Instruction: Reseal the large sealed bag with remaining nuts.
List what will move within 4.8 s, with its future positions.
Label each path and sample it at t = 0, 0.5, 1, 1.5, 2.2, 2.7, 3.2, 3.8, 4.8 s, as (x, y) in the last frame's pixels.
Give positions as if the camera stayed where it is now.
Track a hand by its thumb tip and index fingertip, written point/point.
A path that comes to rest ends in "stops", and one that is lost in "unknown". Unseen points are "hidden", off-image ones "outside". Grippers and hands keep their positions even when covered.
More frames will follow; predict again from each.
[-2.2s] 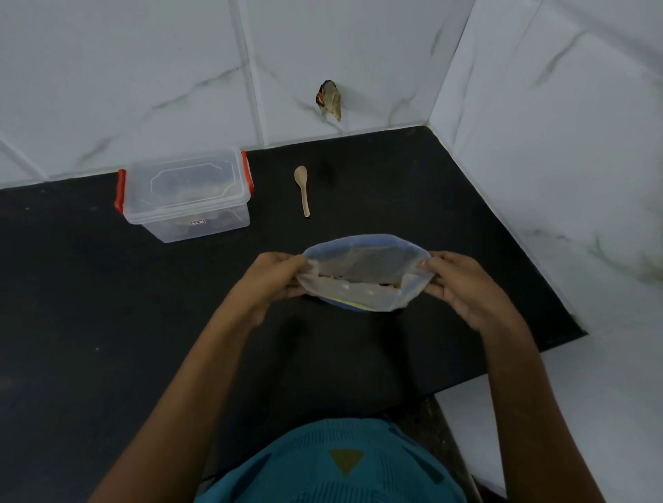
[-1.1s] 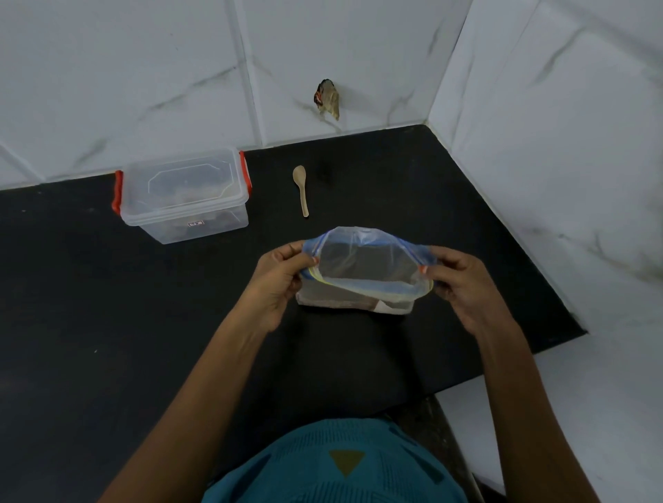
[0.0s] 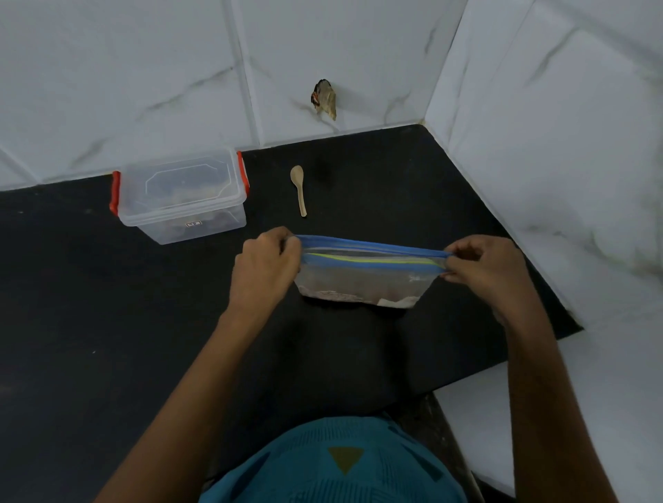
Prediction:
clear zip bag of nuts with blue seal: (365, 273) (368, 275) (366, 270) (355, 272) (351, 261) (354, 262) (364, 262) (359, 267) (357, 286)
left hand: (290, 232)/(299, 239) (293, 235)/(297, 236) (299, 245)/(304, 232) (292, 232)/(298, 229) (439, 248)/(435, 225) (427, 223)/(431, 221) (407, 224)/(403, 195) (300, 229)/(300, 234) (313, 252)/(321, 240)
right hand: (438, 261)/(439, 252) (447, 246)/(446, 238) (449, 249)/(443, 241) (437, 243)/(431, 236) (451, 238)/(445, 230) (420, 265)/(422, 260) (428, 247)/(433, 231) (388, 238)/(381, 218) (344, 217)/(339, 230)

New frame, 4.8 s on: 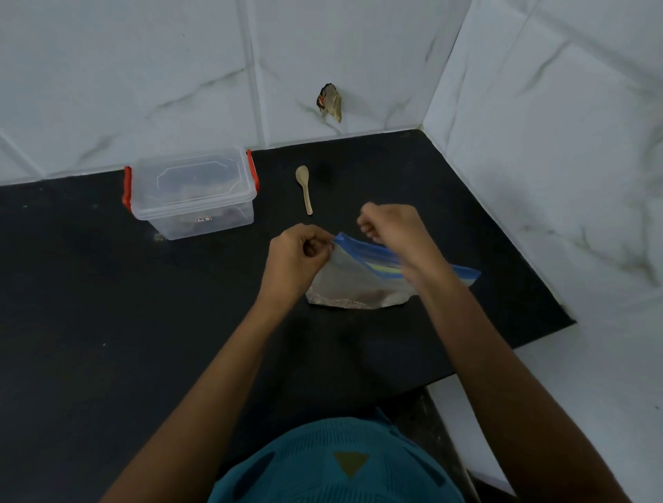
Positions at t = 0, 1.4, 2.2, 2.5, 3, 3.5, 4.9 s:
clear zip bag of nuts with blue seal: (371, 277) (369, 270) (366, 262) (367, 263) (362, 259) (362, 259) (358, 251)
left hand: (329, 244)/(336, 233) (324, 237)/(323, 234) (321, 232)/(322, 218) (337, 237)/(333, 223) (337, 228)/(334, 212) (359, 219)/(354, 214) (402, 235)/(403, 195)
right hand: (359, 210)/(355, 223) (332, 235)/(328, 225) (347, 231)/(344, 221) (344, 232)/(343, 226) (368, 230)/(366, 221) (370, 237)/(365, 212) (426, 229)/(420, 220)

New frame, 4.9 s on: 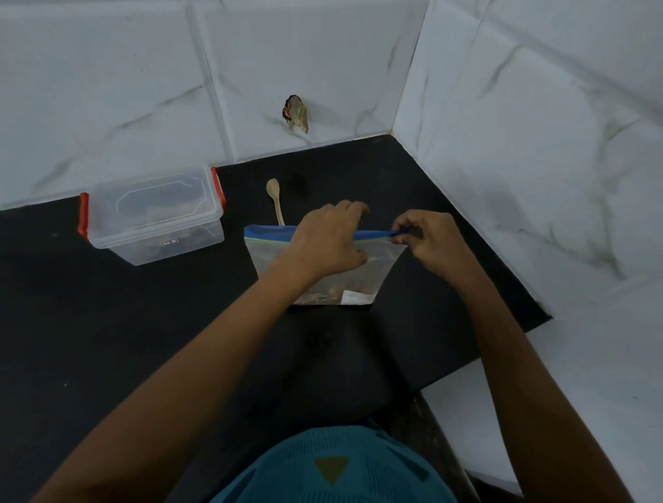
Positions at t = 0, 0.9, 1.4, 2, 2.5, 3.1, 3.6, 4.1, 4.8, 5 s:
clear zip bag of nuts with blue seal: (327, 265) (324, 264) (324, 263) (329, 264) (334, 264) (342, 262) (345, 264) stops
left hand: (369, 246)/(368, 206) (392, 227)/(390, 218) (387, 225)/(386, 211) (379, 234)/(374, 220) (372, 230)/(370, 221) (360, 225)/(359, 214) (343, 232)/(339, 223) (342, 242)/(339, 223) (319, 235)/(321, 212) (311, 232)/(309, 219)
right hand: (394, 238)/(387, 229) (400, 237)/(396, 230) (399, 232)/(397, 221) (386, 233)/(386, 227) (380, 237)/(382, 228) (389, 231)/(391, 221) (392, 235)/(398, 226) (394, 231)/(398, 223) (400, 231)/(405, 221) (400, 232)/(406, 221)

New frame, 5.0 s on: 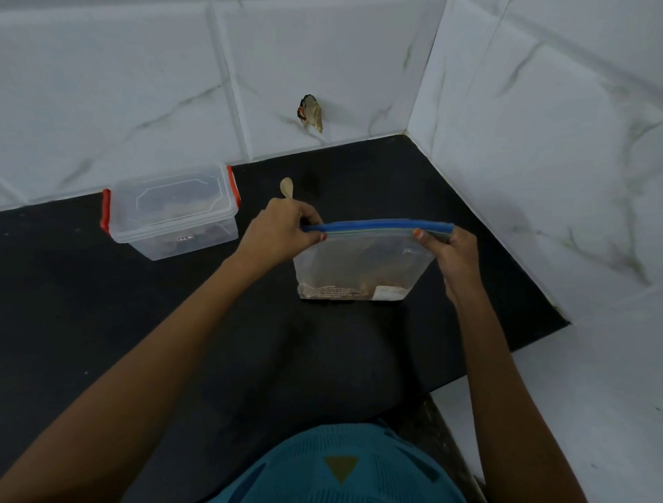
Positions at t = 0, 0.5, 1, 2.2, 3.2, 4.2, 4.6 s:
clear zip bag of nuts with blue seal: (359, 260) (359, 261) (357, 265) (358, 267) (349, 266) (357, 274) (356, 276)
left hand: (323, 230)/(322, 218) (322, 233)/(321, 222) (322, 234)/(325, 221) (312, 240)/(309, 221) (297, 236)/(296, 228) (352, 239)/(354, 230) (349, 261)/(351, 236)
right hand: (413, 232)/(419, 221) (417, 220)/(434, 194) (342, 228)/(336, 219) (328, 232)/(325, 226) (361, 244)/(356, 224) (385, 253)/(388, 239) (386, 267)/(377, 247)

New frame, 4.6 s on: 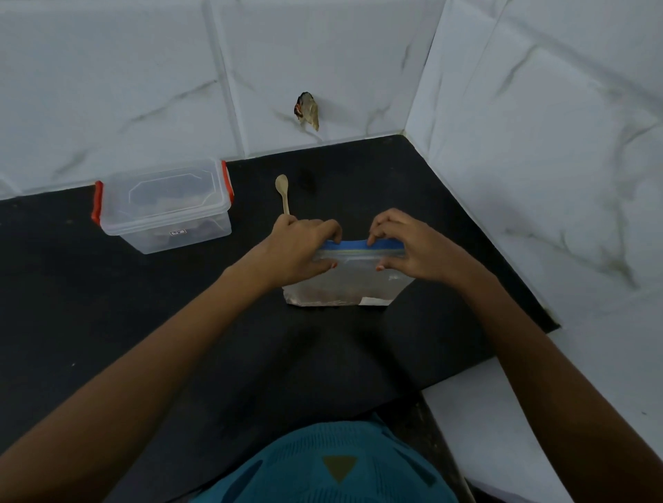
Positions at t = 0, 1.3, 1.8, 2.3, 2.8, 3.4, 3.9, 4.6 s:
clear zip bag of nuts with blue seal: (345, 274) (340, 282) (343, 287) (341, 293) (341, 297) (341, 306) (342, 314) (339, 274)
left hand: (338, 258)/(341, 233) (304, 278)/(307, 259) (295, 275)/(299, 259) (292, 288)/(297, 275) (286, 284)/(290, 272) (287, 300)/(294, 294) (288, 299)/(294, 295) (303, 256)/(299, 251)
right hand: (375, 265)/(367, 245) (382, 276)/(375, 258) (392, 266)/(387, 257) (389, 284)/(381, 273) (397, 279)/(390, 271) (394, 299)/(388, 294) (386, 297)/(375, 298) (381, 272)/(380, 270)

